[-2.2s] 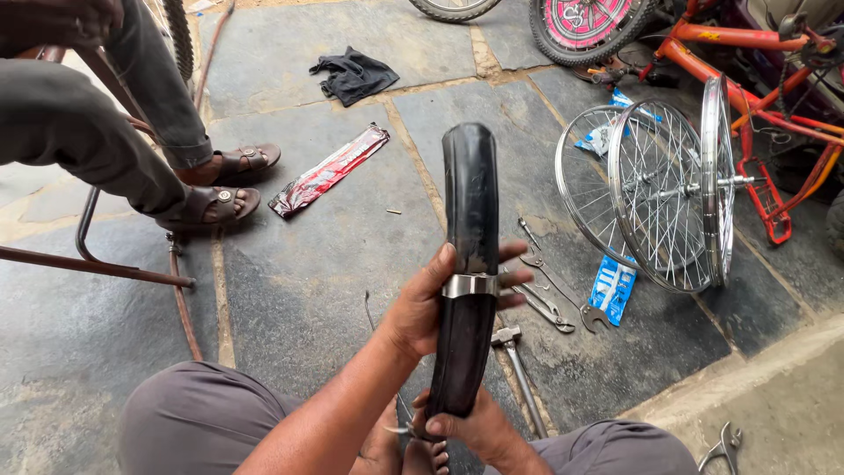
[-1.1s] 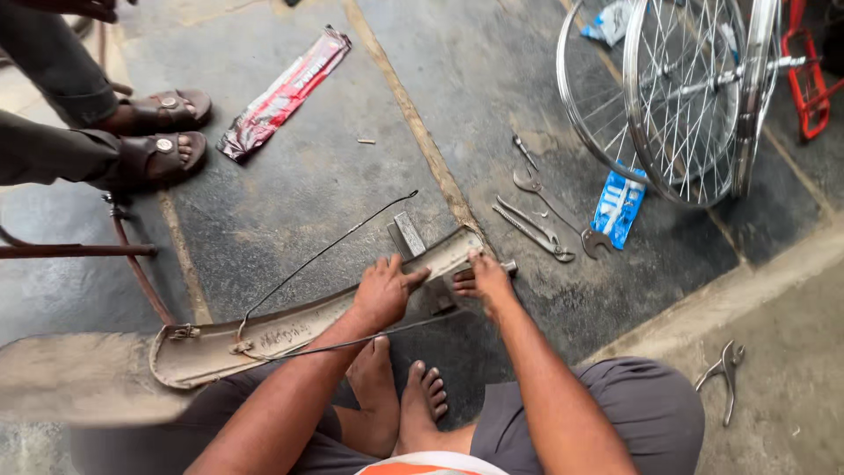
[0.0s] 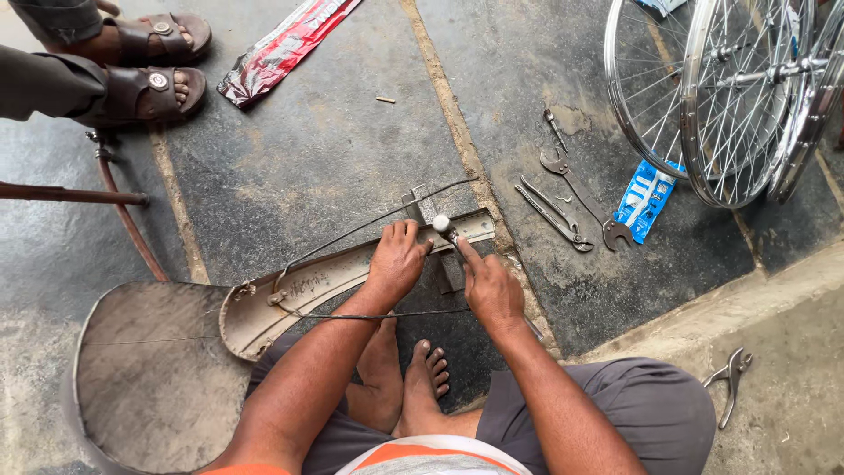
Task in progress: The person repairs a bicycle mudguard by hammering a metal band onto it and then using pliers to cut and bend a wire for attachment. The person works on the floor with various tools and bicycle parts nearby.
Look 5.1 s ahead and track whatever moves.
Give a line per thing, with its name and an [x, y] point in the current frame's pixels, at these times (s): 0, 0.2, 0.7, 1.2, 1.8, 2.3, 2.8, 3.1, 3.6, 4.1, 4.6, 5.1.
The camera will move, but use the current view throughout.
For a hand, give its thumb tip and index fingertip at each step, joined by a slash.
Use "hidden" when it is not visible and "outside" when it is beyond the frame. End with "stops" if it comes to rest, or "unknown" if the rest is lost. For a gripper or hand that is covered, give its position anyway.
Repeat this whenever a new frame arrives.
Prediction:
black bicycle mudguard with wire stay: [346, 273] [344, 269] [346, 272] [351, 274] [350, 276] [350, 277] [346, 279] [348, 302] [478, 296] [476, 273] [486, 285] [378, 301]
steel hammer: [468, 253] [468, 252] [473, 248] [475, 252] [476, 255] [473, 255] [557, 285] [561, 307] [657, 470] stops
left hand: [418, 251]/[428, 240] [419, 253]/[429, 241] [420, 254]/[431, 241] [427, 255]/[432, 245] [422, 256]/[430, 246] [423, 260]/[434, 247] [423, 247]/[443, 240] [468, 287]/[487, 243] [506, 238]/[527, 261] [470, 195]/[533, 257] [480, 218]/[547, 271] [525, 306]/[527, 257]
right hand: [465, 268]/[462, 243] [469, 267]/[465, 241] [471, 263]/[466, 236] [472, 263]/[468, 237] [473, 264]/[470, 236] [473, 266]/[468, 237] [535, 264]/[536, 261] [542, 243]/[561, 232] [535, 225]/[573, 163] [512, 228]/[551, 166] [549, 226]/[557, 182] [560, 241]/[551, 246]

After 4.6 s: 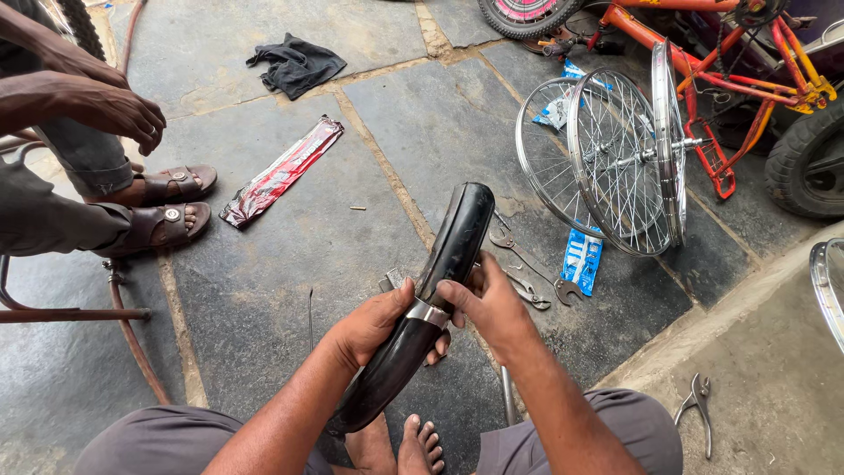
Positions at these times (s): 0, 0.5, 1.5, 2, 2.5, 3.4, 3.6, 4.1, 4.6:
black bicycle mudguard with wire stay: [422, 321] [359, 363] [335, 349] [338, 348] [338, 350] [339, 350] [341, 348] [342, 360] [436, 326]
steel hammer: [506, 389] [506, 389] [507, 315] [454, 298] [449, 299] [451, 291] [450, 291] [503, 303] [540, 383]
left hand: [406, 276]/[455, 305] [463, 344]/[462, 311] [406, 320]/[414, 315] [405, 322]/[414, 317] [411, 321]/[414, 319] [408, 322]/[414, 315] [407, 322]/[413, 316] [411, 325]/[420, 310] [466, 280]/[479, 285]
right hand: [450, 278]/[459, 255] [486, 299]/[482, 304] [501, 341]/[518, 337] [462, 323]/[451, 299] [464, 322]/[447, 304] [460, 317]/[446, 301] [455, 319]/[441, 300] [495, 318]/[507, 310] [489, 273]/[498, 250]

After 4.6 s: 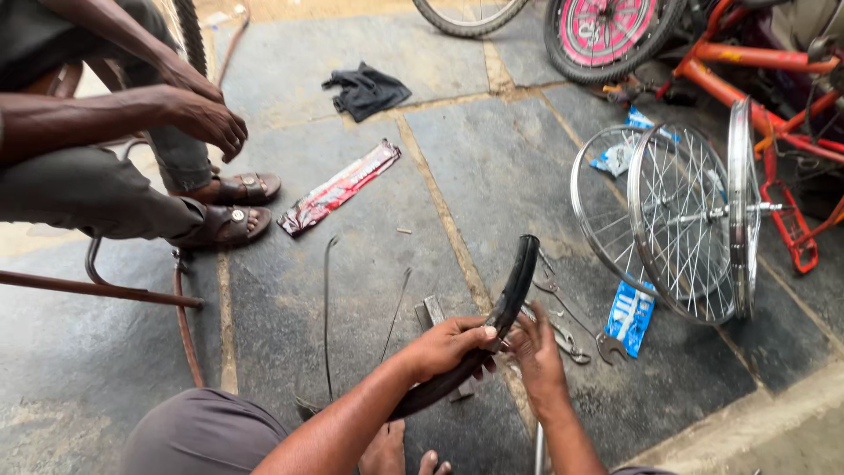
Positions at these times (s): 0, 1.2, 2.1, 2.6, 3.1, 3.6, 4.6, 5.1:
black bicycle mudguard with wire stay: [455, 372] [431, 317] [409, 307] [422, 320] [425, 283] [454, 354] [442, 345] [442, 348]
steel hammer: [539, 442] [539, 442] [539, 442] [539, 442] [539, 442] [539, 442] [536, 404] [478, 374]
left hand: [492, 332]/[504, 339] [384, 226]/[466, 239] [345, 219]/[431, 229] [349, 236]/[438, 239] [347, 263]/[443, 254] [415, 387]/[431, 324] [413, 354]/[420, 325] [412, 354]/[417, 327]
right hand: [516, 328]/[529, 305] [420, 457]/[434, 412] [511, 403]/[490, 382] outside/[455, 412] [469, 450]/[474, 383] [564, 383]/[538, 367] [533, 396]/[541, 403] [474, 384]/[480, 383]

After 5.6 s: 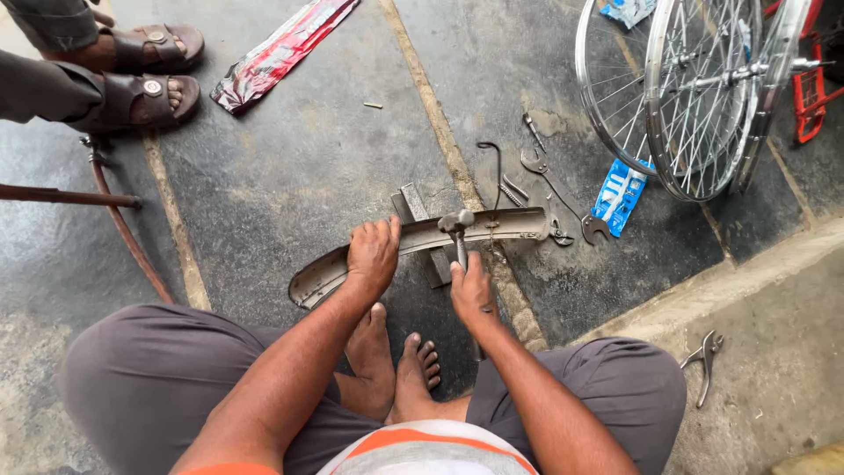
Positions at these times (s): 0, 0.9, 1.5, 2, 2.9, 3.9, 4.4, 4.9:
steel hammer: [462, 253] [448, 263] [465, 249] [457, 244] [445, 257] [441, 257] [447, 259] [454, 253]
left hand: [386, 243]/[394, 211] [390, 241]/[396, 214] [384, 245]/[388, 223] [387, 264]/[387, 240] [383, 267]/[380, 244] [401, 270]/[390, 238] [401, 264]/[392, 241] [389, 267]/[384, 233]
right hand: [456, 264]/[465, 264] [446, 276]/[455, 267] [456, 255]/[462, 253] [450, 254]/[459, 254] [445, 265]/[455, 258] [436, 269]/[446, 264] [442, 267]/[456, 260] [446, 259]/[458, 256]

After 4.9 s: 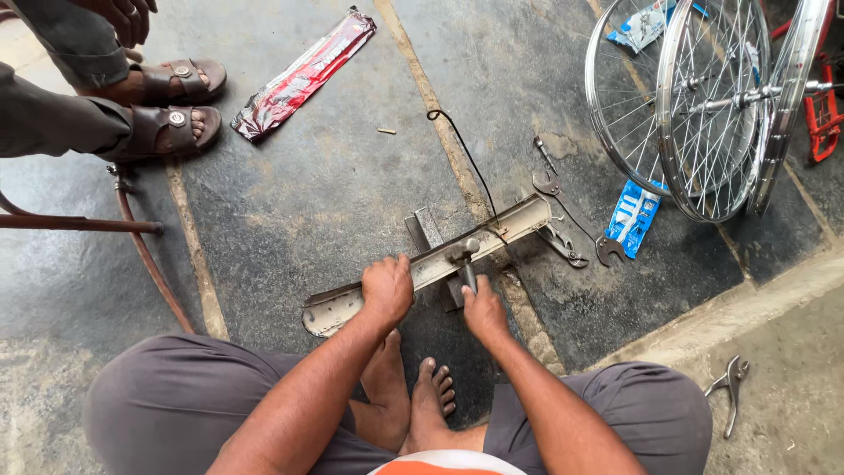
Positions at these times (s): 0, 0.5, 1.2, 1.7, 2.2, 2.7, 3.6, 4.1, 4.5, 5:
black bicycle mudguard with wire stay: [430, 267] [429, 263] [449, 280] [463, 333] [464, 339] [519, 357] [636, 368] [634, 362] [625, 367] [577, 341]
steel hammer: [471, 277] [470, 284] [549, 319] stops
short steel slip-joint pliers: [731, 385] [731, 385] [731, 385] [731, 385] [731, 385] [731, 385] [731, 385] [735, 384] [722, 399] [775, 368]
left hand: [405, 290]/[400, 257] [400, 278]/[400, 255] [409, 286]/[418, 259] [414, 349]/[437, 302] [420, 338]/[445, 308] [437, 344]/[487, 305] [719, 294]/[748, 281] [657, 276]/[677, 271] [674, 284]/[690, 284] [755, 349]/[764, 356]
right hand: [462, 283]/[474, 280] [466, 296]/[475, 294] [522, 280]/[576, 213] [536, 293]/[516, 282] [529, 330]/[519, 307] [668, 388]/[653, 331] [662, 333]/[638, 328] [725, 382]/[762, 393] [700, 394]/[715, 407] [795, 413]/[781, 390]

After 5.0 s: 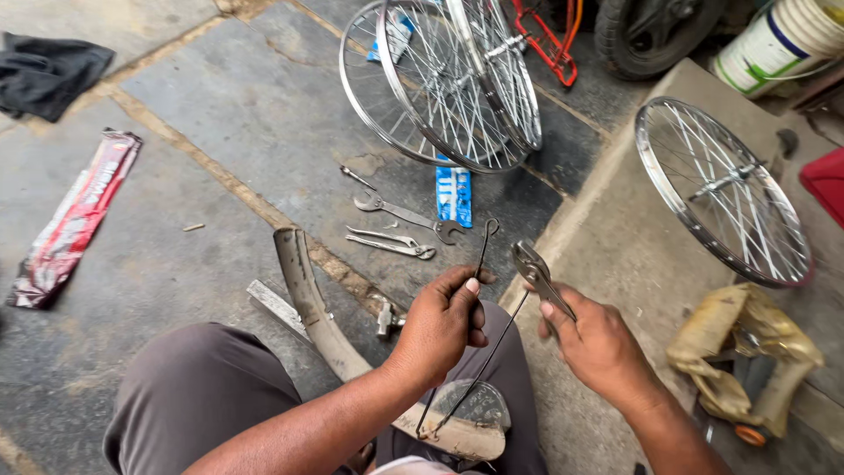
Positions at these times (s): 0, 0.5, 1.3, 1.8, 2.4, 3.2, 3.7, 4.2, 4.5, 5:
black bicycle mudguard with wire stay: [343, 356] [334, 365] [306, 389] [294, 395] [327, 405] [389, 386] [384, 405] [376, 425] [411, 328] [409, 344]
short steel slip-joint pliers: [539, 278] [508, 279] [449, 266] [428, 258] [551, 269] [447, 282] [532, 333] [496, 335] [501, 329] [522, 324]
left hand: [476, 284]/[492, 284] [476, 286]/[478, 256] [430, 282]/[437, 267] [408, 275]/[417, 273] [373, 258]/[395, 242] [431, 302]/[441, 282] [448, 320]/[459, 291] [468, 332]/[478, 304] [477, 329]/[491, 316] [491, 332]/[503, 342]
right hand: [546, 311]/[539, 297] [528, 319]/[536, 287] [454, 284]/[471, 285] [425, 276]/[444, 275] [520, 291]/[509, 280] [428, 312]/[423, 315] [513, 353]/[509, 322] [509, 363]/[504, 310] [502, 367]/[509, 342] [517, 342]/[538, 358]

